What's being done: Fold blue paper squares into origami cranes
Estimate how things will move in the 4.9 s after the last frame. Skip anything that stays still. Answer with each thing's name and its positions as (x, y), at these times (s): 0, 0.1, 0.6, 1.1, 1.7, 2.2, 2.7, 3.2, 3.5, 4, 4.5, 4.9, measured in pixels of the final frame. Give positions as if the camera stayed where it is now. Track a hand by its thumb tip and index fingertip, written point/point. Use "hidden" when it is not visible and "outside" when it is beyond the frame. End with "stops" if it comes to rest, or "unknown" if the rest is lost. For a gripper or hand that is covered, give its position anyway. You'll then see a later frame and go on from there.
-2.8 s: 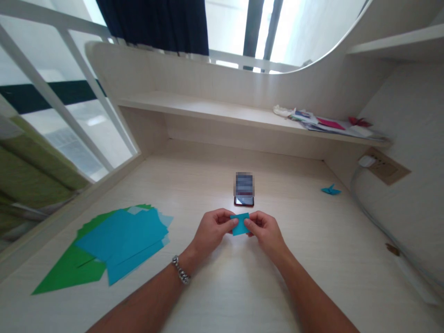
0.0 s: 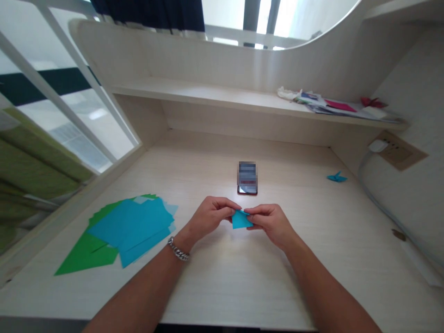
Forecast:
left hand: (235, 211)/(241, 210) (234, 210)/(241, 209) (236, 215)/(242, 214) (237, 215)/(241, 213) (240, 209)/(242, 204) (242, 213)/(240, 208) (241, 211)/(240, 206) (241, 211)/(240, 205) (241, 211)/(239, 204) (243, 211)/(240, 203) (241, 212)/(238, 205) (241, 210)/(234, 202)
right hand: (247, 218)/(244, 211) (247, 217)/(244, 211) (249, 210)/(244, 215) (245, 218)/(242, 215) (245, 216)/(242, 214) (242, 218)/(241, 216) (242, 218)/(243, 217) (240, 218)/(243, 217) (240, 217)/(242, 215) (242, 215)/(243, 213) (241, 216)/(243, 221) (244, 217)/(244, 223)

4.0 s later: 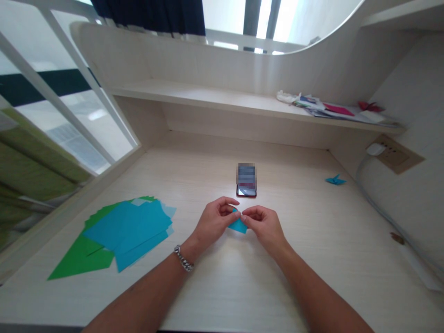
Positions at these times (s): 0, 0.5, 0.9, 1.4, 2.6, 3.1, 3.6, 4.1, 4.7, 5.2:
partly folded blue origami paper: (238, 223) (237, 224) (235, 221) (234, 220) (242, 212) (240, 220) (240, 223) stops
left hand: (243, 214)/(240, 206) (240, 215)/(237, 207) (240, 213)/(234, 204) (238, 211)/(231, 202) (243, 219)/(238, 202) (245, 221)/(243, 215) (245, 220)/(243, 217) (244, 218)/(243, 219) stops
right hand: (241, 218)/(242, 216) (241, 219)/(242, 224) (243, 220)/(243, 226) (241, 218)/(242, 224) (245, 213)/(249, 216) (244, 217)/(247, 218) (247, 219)/(249, 216) stops

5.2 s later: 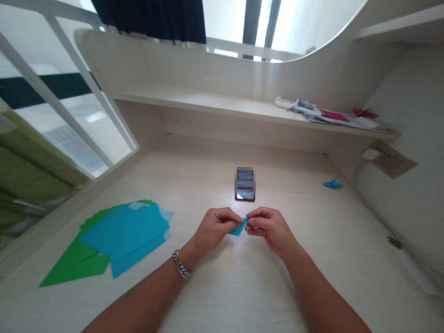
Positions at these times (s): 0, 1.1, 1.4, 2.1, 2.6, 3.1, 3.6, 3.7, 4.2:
right hand: (248, 222)/(248, 217) (244, 220)/(242, 222) (246, 221)/(246, 224) (243, 223)/(240, 223) (243, 223)/(241, 221) (243, 222)/(242, 220) (243, 221)/(246, 216) (246, 216)/(245, 214) (244, 220)/(245, 226)

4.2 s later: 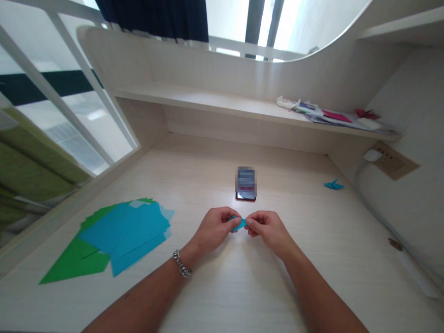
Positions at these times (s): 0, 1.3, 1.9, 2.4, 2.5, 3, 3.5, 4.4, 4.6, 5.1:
partly folded blue origami paper: (239, 224) (238, 227) (241, 224) (242, 223) (242, 222) (242, 225) (242, 225) (243, 214) (243, 209) (244, 209)
left hand: (242, 220)/(243, 222) (242, 220)/(242, 227) (242, 218)/(242, 222) (244, 218)/(243, 223) (244, 218)/(243, 222) (244, 219)/(244, 223) (245, 219)/(244, 225) (244, 219)/(247, 208) (241, 214)/(246, 208) (243, 216)/(247, 216)
right hand: (245, 220)/(246, 226) (246, 222)/(244, 229) (252, 218)/(251, 225) (250, 215)/(250, 220) (250, 213)/(249, 218) (246, 217)/(247, 220) (249, 215)/(247, 221) (247, 216)/(244, 216) (244, 218)/(241, 211) (249, 213)/(243, 217)

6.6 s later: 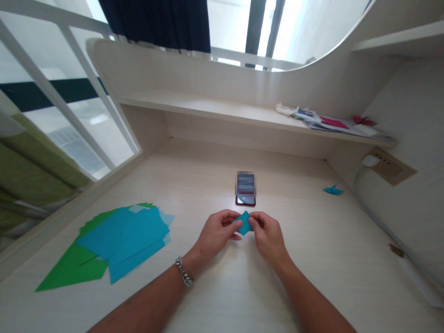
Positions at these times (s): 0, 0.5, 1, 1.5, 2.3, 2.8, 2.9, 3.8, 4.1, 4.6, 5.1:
partly folded blue origami paper: (244, 223) (242, 221) (241, 223) (237, 219) (239, 226) (238, 219) (238, 219) (237, 221) (236, 220) stops
left hand: (245, 222)/(244, 219) (245, 221)/(245, 220) (242, 217)/(242, 223) (236, 212)/(237, 217) (240, 226)/(241, 214) (239, 224)/(240, 214) (238, 223)/(239, 215) (234, 220)/(240, 214) (232, 220)/(238, 213) (229, 222)/(237, 208) (231, 221)/(237, 205)
right hand: (251, 219)/(246, 219) (251, 219)/(247, 215) (251, 220)/(247, 222) (246, 228)/(242, 229) (247, 225)/(245, 222) (249, 222)/(246, 218) (247, 222)/(246, 219) (245, 228)/(238, 221) (245, 226)/(240, 222) (244, 227)/(240, 222) (238, 225)/(240, 223)

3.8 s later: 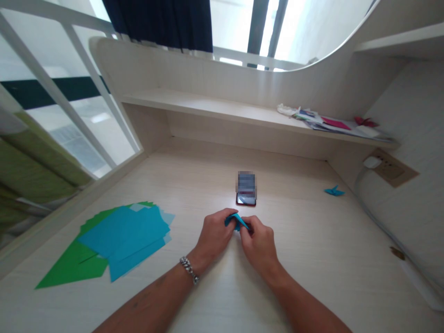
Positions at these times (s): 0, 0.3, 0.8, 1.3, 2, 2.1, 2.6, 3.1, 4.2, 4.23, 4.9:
left hand: (234, 220)/(241, 214) (233, 220)/(239, 213) (230, 221)/(238, 208) (232, 221)/(238, 205) (238, 215)/(241, 217) (240, 217)/(242, 219) (242, 222)/(244, 218) (241, 223)/(244, 217) (241, 227)/(245, 216) (241, 228)/(245, 216) (242, 223)/(244, 213)
right hand: (246, 228)/(239, 221) (246, 227)/(240, 222) (244, 227)/(241, 222) (239, 225)/(240, 223) (246, 216)/(240, 217) (245, 217)/(240, 216) (243, 224)/(240, 218) (243, 227)/(240, 221) (241, 230)/(242, 222) (241, 231)/(242, 222) (242, 223)/(239, 218)

